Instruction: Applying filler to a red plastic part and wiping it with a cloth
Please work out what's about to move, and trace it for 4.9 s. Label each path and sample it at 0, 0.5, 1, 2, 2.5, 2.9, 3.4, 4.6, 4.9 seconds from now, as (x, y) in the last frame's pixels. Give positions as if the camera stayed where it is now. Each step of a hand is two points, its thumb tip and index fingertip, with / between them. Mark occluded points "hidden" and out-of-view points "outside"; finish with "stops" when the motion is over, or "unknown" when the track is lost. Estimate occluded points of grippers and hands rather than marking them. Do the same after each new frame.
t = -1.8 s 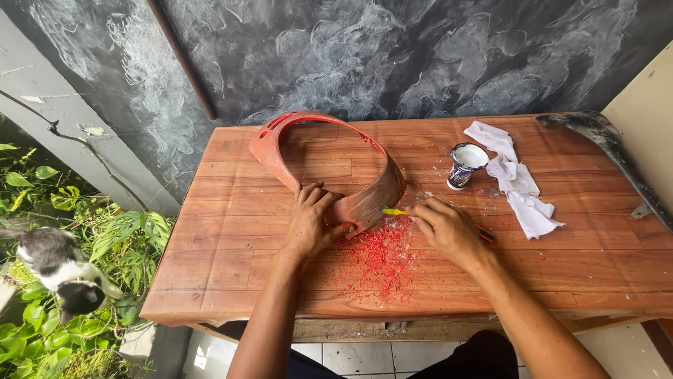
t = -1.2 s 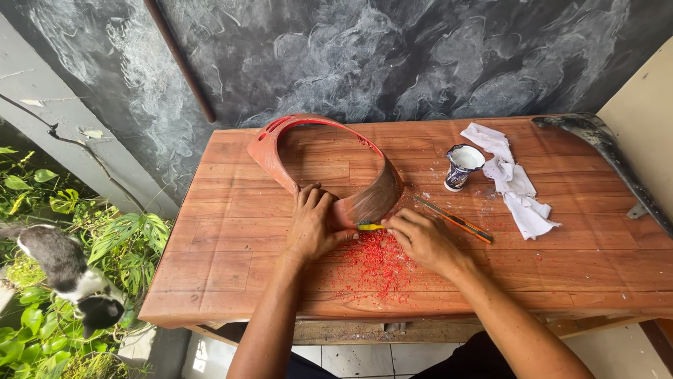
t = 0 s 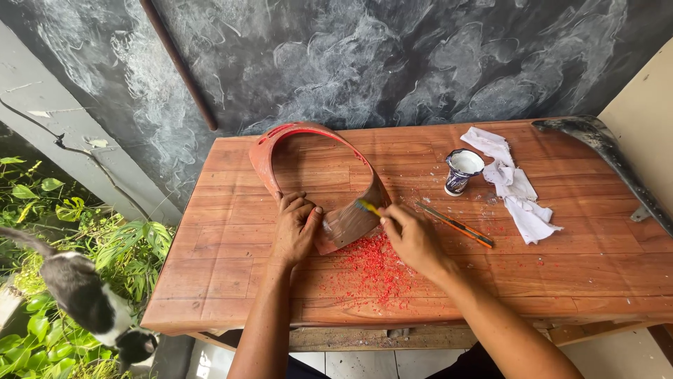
red plastic ring-shaped part: (319, 185) (321, 184) (322, 183) (329, 175) (334, 172) (330, 174) (329, 174) (329, 174) (321, 180)
yellow toothbrush: (380, 213) (381, 226) (401, 212) (443, 228) stops
large white cloth: (510, 182) (510, 182) (510, 182) (510, 182) (510, 180) (543, 163) (538, 187) (560, 203) (550, 211)
left hand: (319, 208)/(314, 224) (321, 209)/(314, 225) (321, 207)/(315, 224) (321, 203)/(326, 207) (334, 206)/(327, 209) (335, 209)/(329, 210) (334, 210)/(330, 211) (354, 218)/(345, 206) (446, 240)/(460, 201)
right hand: (387, 220)/(382, 221) (389, 232)/(384, 233) (403, 226)/(400, 227) (484, 194)/(483, 192) (525, 189)/(523, 186) (573, 148)/(577, 148) (571, 169)/(580, 157) (588, 156)/(574, 149) (566, 159)/(552, 153)

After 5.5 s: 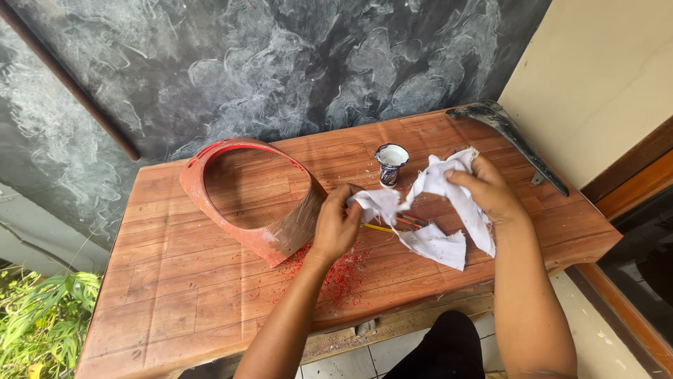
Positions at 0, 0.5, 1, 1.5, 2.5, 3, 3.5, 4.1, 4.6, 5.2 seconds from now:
large white cloth: (444, 195) (400, 231) (422, 220) (432, 212) (387, 213) (371, 257) (361, 238) (354, 242) (304, 223) (374, 202)
left hand: (359, 205)/(364, 200) (301, 167)/(304, 158) (318, 147)/(326, 144) (299, 171)/(314, 170) (310, 195)/(312, 210) (358, 181)/(351, 187) (350, 131)/(353, 138) (316, 112)/(327, 128) (172, 113)/(190, 123) (259, 107)/(277, 119)
right hand: (451, 179)/(453, 167) (432, 213)/(433, 194) (390, 232)/(389, 226) (470, 190)/(461, 193) (509, 161)/(509, 166) (384, 240)/(372, 229) (378, 240)/(366, 236) (364, 231)/(349, 217) (382, 240)/(381, 235) (465, 169)/(471, 157)

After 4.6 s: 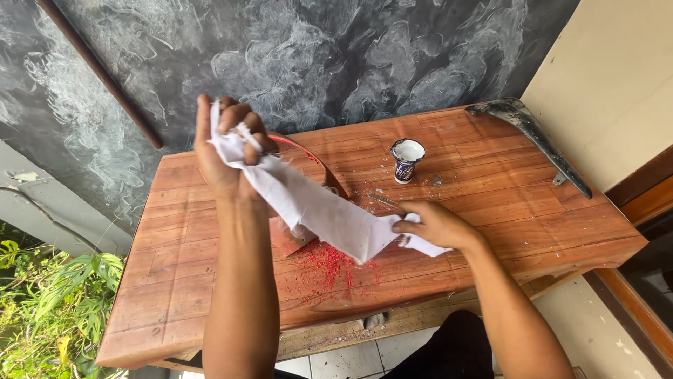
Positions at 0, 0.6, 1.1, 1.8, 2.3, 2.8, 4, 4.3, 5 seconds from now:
large white cloth: (321, 211) (390, 193) (367, 195) (347, 262) (343, 210) (455, 105) (519, 148) (507, 200) (444, 252)
left hand: (198, 100)/(216, 109) (281, 94)/(299, 105) (232, 100)/(257, 106) (217, 96)/(246, 93) (236, 97)/(267, 92) (401, 205)/(398, 187) (405, 199)/(402, 209) (402, 200)/(401, 210) (391, 179)/(404, 184)
right hand: (397, 231)/(395, 227) (485, 164)/(492, 152) (472, 162)/(483, 168) (469, 163)/(478, 167) (376, 240)/(367, 234) (512, 37)/(505, 31) (561, 55)/(532, 64) (556, 75)/(527, 90) (457, 178)/(467, 159)

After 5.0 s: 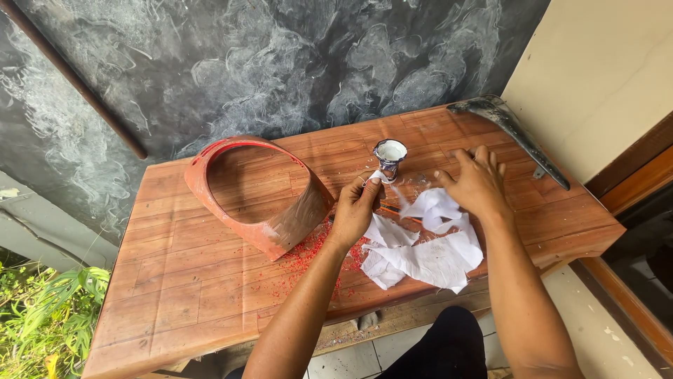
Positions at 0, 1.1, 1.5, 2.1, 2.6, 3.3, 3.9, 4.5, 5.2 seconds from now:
large white cloth: (431, 251) (432, 258) (435, 255) (436, 254) (442, 211) (445, 205) (441, 207) (458, 200) (458, 200)
small white cloth scrap: hidden (364, 226) (396, 239) (365, 197) (331, 165) (332, 188) (342, 202) (354, 203) (321, 177)
left hand: (375, 180)/(388, 184) (414, 221)/(409, 228) (391, 211)/(392, 219) (358, 133)/(363, 140) (327, 124)/(328, 133) (340, 165)/(329, 154) (349, 174)/(341, 163) (364, 182)/(360, 171) (321, 178)/(313, 172)
right hand: (442, 176)/(451, 158) (418, 173)/(416, 184) (436, 161)/(434, 184) (407, 254)/(405, 230) (456, 189)/(446, 173) (419, 242)/(423, 210) (416, 186)/(428, 180) (368, 170)/(349, 176) (330, 173)/(319, 164)

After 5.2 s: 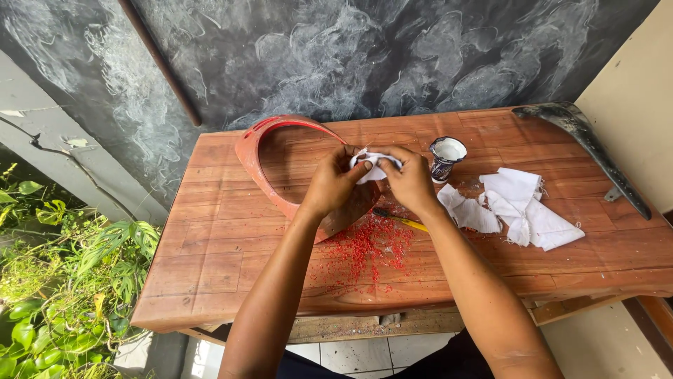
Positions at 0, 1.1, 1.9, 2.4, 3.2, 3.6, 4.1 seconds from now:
small white cloth scrap: (372, 165) (371, 172) (357, 182) (349, 190) (374, 179) (365, 190) (361, 201)
left hand: (373, 166)/(365, 159) (319, 229)/(329, 208) (319, 230)/(322, 216) (317, 230)/(327, 208) (321, 221)/(322, 218) (321, 219)/(327, 207) (323, 220)/(328, 206)
right hand: (382, 162)/(372, 151) (379, 181)/(366, 173) (368, 188)/(359, 183) (359, 202)/(348, 196) (382, 188)/(374, 183) (372, 204)/(363, 199) (369, 211)/(365, 211)

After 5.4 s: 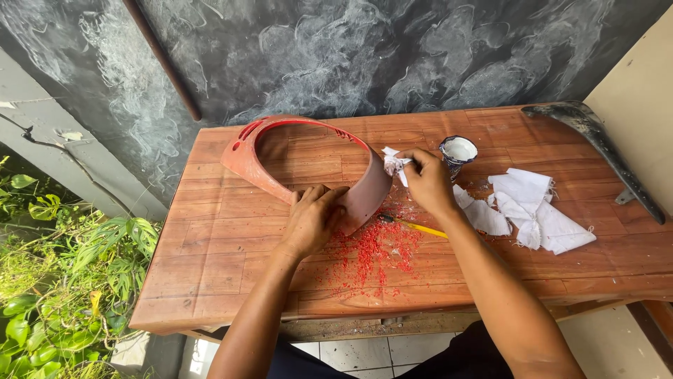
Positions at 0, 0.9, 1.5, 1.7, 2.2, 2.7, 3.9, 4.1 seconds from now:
red plastic ring-shaped part: (307, 172) (297, 174) (295, 175) (292, 176) (295, 172) (294, 173) stops
small white cloth scrap: (394, 164) (351, 198) (347, 187) (356, 166) (355, 202) (373, 158) (395, 165) (396, 175)
left hand: (341, 214)/(344, 193) (329, 222)/(330, 200) (330, 222)/(329, 199) (330, 222)/(330, 200) (332, 220)/(329, 198) (333, 220)/(329, 199) (336, 216)/(333, 193) (341, 211)/(338, 189)
right hand: (408, 168)/(397, 160) (357, 208)/(350, 207) (351, 204)/(342, 202) (370, 174)/(359, 169) (370, 214)/(357, 214) (386, 164)/(375, 157) (408, 177)/(405, 165) (403, 174)/(400, 171)

